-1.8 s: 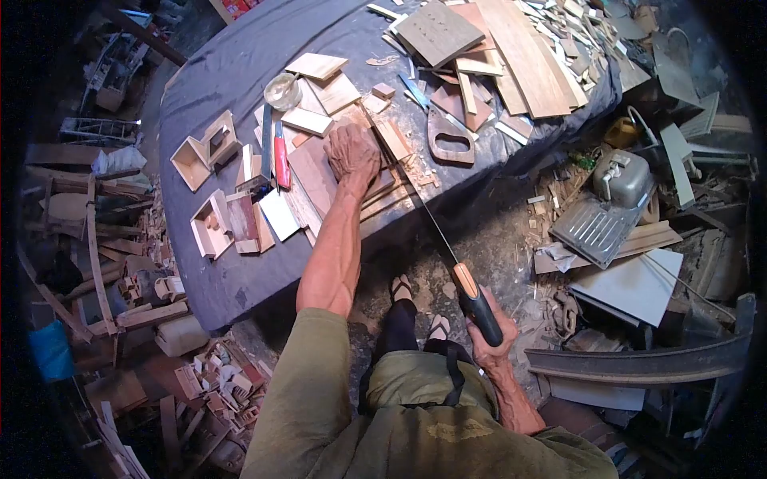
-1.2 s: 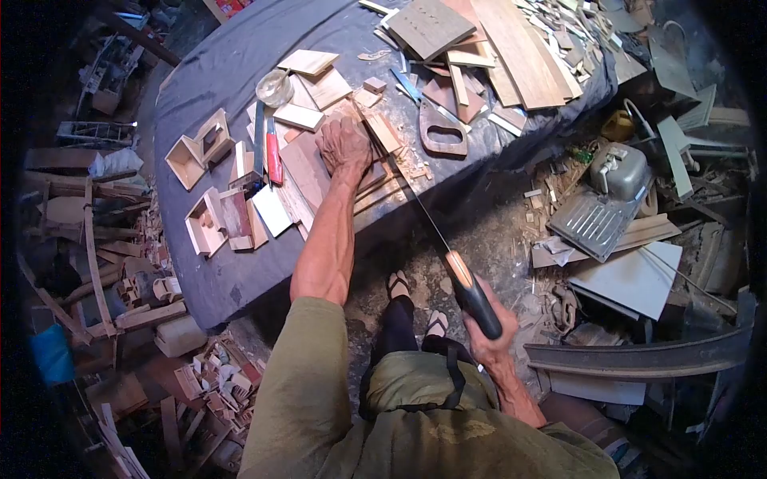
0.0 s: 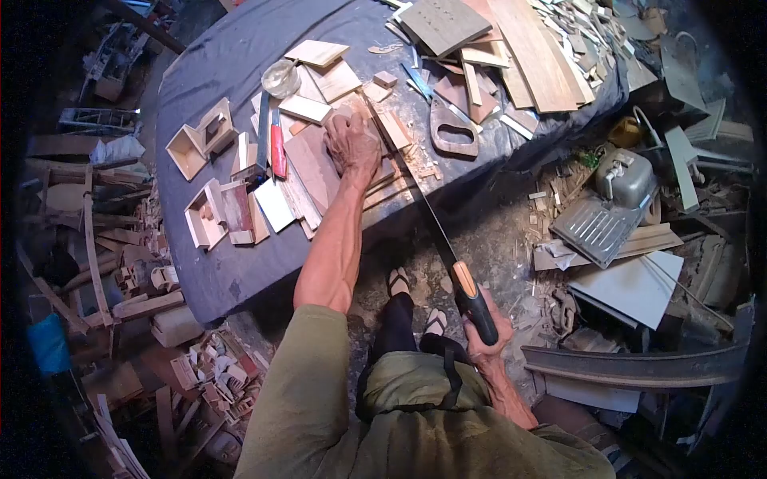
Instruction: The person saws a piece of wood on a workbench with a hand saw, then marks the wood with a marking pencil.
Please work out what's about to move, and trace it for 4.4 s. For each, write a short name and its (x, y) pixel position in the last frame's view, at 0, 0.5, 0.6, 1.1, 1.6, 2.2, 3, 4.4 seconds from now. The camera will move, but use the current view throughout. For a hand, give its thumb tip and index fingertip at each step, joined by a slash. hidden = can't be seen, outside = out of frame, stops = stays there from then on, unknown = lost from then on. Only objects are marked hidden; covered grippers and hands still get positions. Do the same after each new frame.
hand saw with black and orange handle: (441, 237) (445, 235) (443, 230) (438, 235) (454, 253) (444, 232) (452, 256) (484, 193)
small flat wooden board: (382, 133) (384, 134) (383, 135) (384, 134) (383, 134) (383, 132) (384, 133) (375, 116)
right hand: (468, 320)/(481, 285) (471, 326)/(483, 289) (470, 317)/(486, 277) (462, 323)/(477, 283) (481, 338)/(495, 302) (476, 321)/(489, 284) (477, 341)/(491, 307) (499, 287)/(518, 251)

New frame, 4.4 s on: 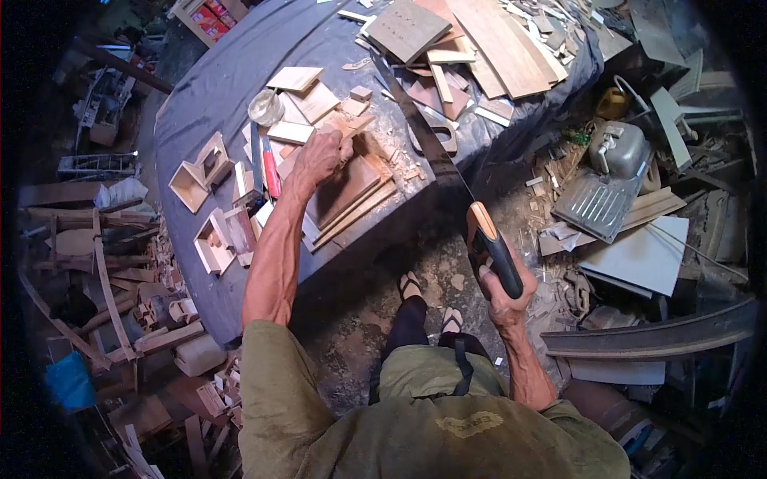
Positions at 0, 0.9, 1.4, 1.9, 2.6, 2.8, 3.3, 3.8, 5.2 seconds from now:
hand saw with black and orange handle: (457, 183) (423, 177) (407, 185) (413, 199) (419, 206) (427, 199) (451, 209) (456, 205) (428, 212)
small flat wooden board: (352, 129) (347, 137) (359, 139) (363, 145) (356, 155) (345, 129) (357, 153) (365, 148) (368, 153)
left hand: (349, 148)/(334, 144) (335, 153)/(340, 142) (343, 161)/(343, 146) (346, 161)/(343, 145) (357, 167)/(333, 135) (340, 149)/(331, 136) (350, 166)/(332, 147) (363, 169)/(344, 135) (357, 154)/(344, 143)
right hand: (486, 270)/(498, 232) (463, 269)/(473, 226) (445, 263)/(454, 220) (456, 285)/(459, 241) (456, 287)/(465, 246) (469, 294)/(481, 253) (487, 296)/(500, 259) (492, 292)/(506, 255) (467, 289)/(475, 252)

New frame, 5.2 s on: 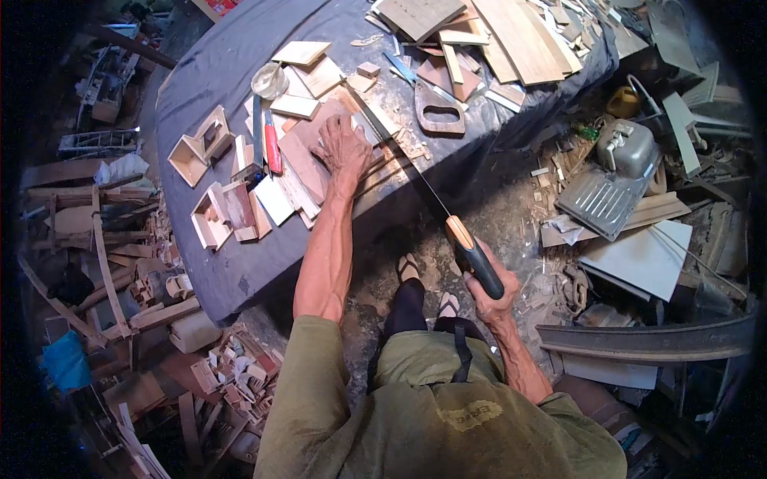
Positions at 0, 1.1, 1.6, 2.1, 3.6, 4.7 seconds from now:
hand saw with black and orange handle: (433, 193) (434, 208) (437, 212) (442, 219) (442, 208) (434, 226)
left hand: (362, 129)/(348, 118) (363, 135)/(349, 120) (363, 134)/(349, 119) (364, 134)/(350, 118) (357, 125)/(346, 117) (347, 123)/(346, 114)
right hand: (469, 275)/(479, 237) (472, 288)/(478, 252) (478, 296)/(485, 258) (484, 301)/(491, 263) (480, 291)/(489, 251) (467, 314)/(475, 266)

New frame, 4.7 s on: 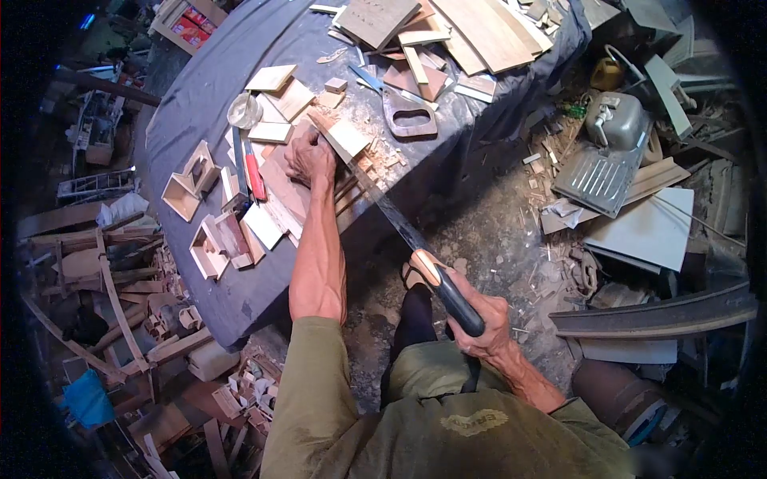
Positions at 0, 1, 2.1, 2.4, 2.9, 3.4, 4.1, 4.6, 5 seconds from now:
hand saw with black and orange handle: (406, 234) (400, 222) (385, 202) (382, 197) (433, 165) (435, 184) (427, 214) (419, 215) (398, 199)
left hand: (320, 142)/(318, 133) (324, 138)/(317, 134) (324, 141)/(320, 134) (323, 140)/(318, 133) (325, 142)/(315, 140) (339, 158)/(329, 149) (333, 148)/(326, 147) (329, 143)/(323, 144) (324, 138)/(312, 134)
right hand: (453, 318)/(452, 269) (450, 310)/(452, 260) (437, 287)/(434, 239) (430, 269)/(429, 224) (473, 265)/(486, 222) (479, 275)/(493, 234) (479, 302)/(484, 261) (475, 305)/(480, 264) (446, 279)/(447, 233)

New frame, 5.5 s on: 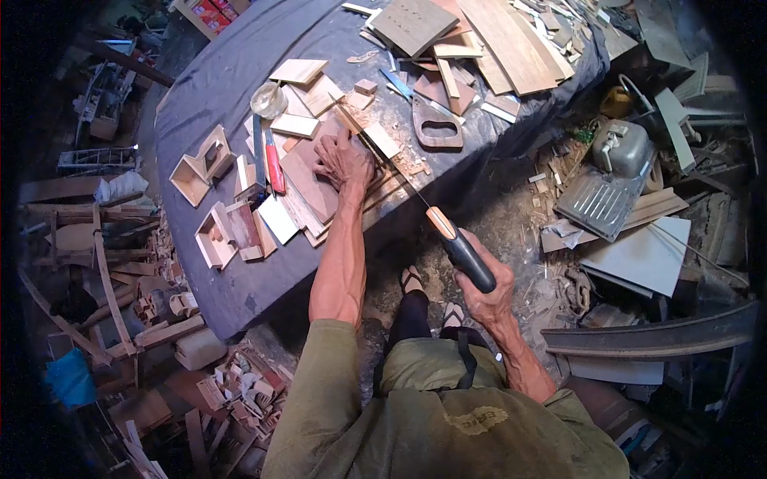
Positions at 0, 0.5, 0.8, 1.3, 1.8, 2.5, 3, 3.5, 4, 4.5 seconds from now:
hand saw with black and orange handle: (419, 195) (422, 204) (437, 223) (437, 222) (413, 201) (415, 201) (417, 208) (409, 202) (413, 199) (432, 220)
right hand: (460, 274)/(464, 229) (456, 279)/(462, 231) (479, 305)/(484, 260) (477, 300)/(484, 257) (456, 281)/(458, 234) (452, 277)/(457, 231) (457, 286)/(460, 242) (451, 278)/(451, 232) (456, 277)/(457, 233) (480, 300)/(482, 260)

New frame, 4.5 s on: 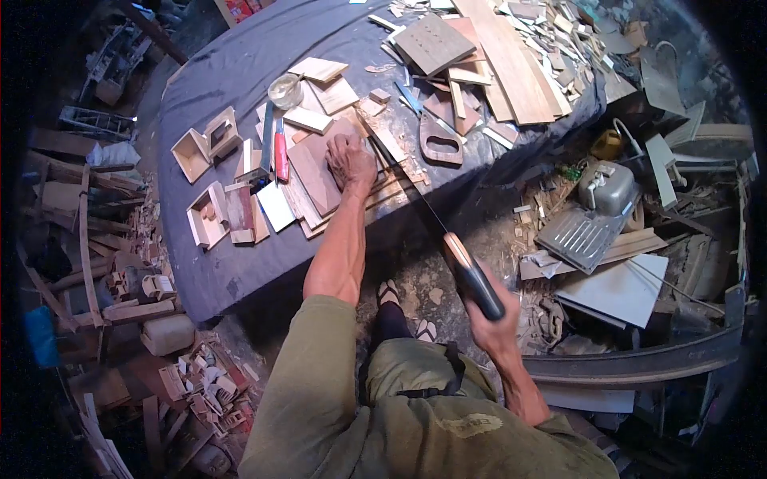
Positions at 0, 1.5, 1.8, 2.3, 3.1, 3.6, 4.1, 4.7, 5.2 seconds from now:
hand saw with black and orange handle: (435, 218) (426, 202) (425, 206) (429, 204) (434, 212) (449, 238) (423, 202) (428, 207) (431, 216)
right hand: (472, 296)/(478, 258) (458, 279)/(462, 237) (459, 284)/(463, 242) (462, 281)/(463, 242) (469, 295)/(475, 254) (482, 318)/(488, 277) (458, 284)/(464, 243) (454, 280)/(461, 239) (462, 302)/(469, 261)

